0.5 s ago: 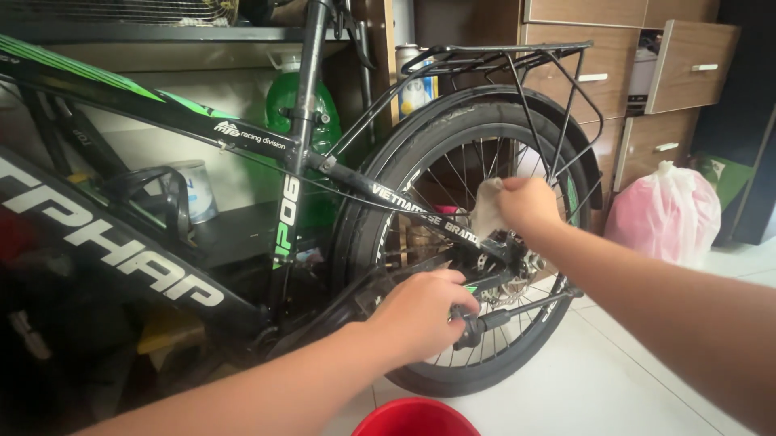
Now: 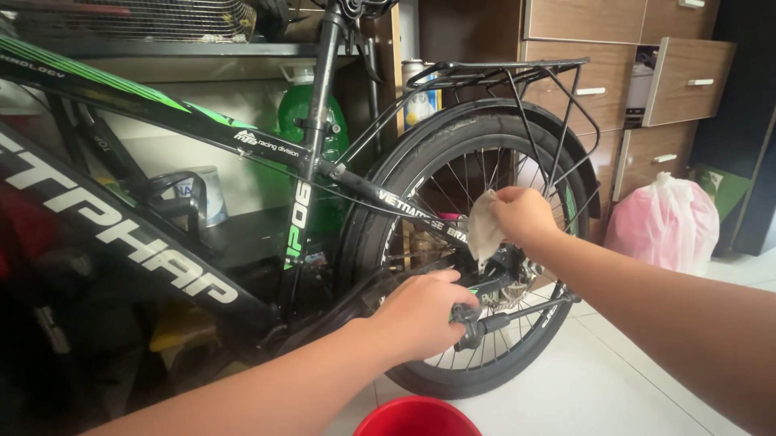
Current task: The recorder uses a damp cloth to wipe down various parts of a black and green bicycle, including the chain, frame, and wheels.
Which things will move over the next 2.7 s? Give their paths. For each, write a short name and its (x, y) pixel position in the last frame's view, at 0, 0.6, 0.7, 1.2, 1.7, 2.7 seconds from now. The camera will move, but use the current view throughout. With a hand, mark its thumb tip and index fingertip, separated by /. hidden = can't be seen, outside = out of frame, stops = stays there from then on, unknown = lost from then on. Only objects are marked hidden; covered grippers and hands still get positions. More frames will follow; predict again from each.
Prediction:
damp off-white cloth: (484, 228) (497, 208) (496, 195) (441, 220) (504, 247) (544, 286)
left hand: (456, 328)/(473, 307) (455, 334)/(464, 303) (459, 331)/(466, 302) (461, 336)/(468, 313) (462, 340)/(470, 321) (444, 339)/(462, 319)
right hand: (490, 203)/(490, 201) (510, 197)/(512, 188) (503, 211)/(514, 186) (456, 232)/(436, 221) (515, 271)/(495, 252) (556, 273)/(549, 273)

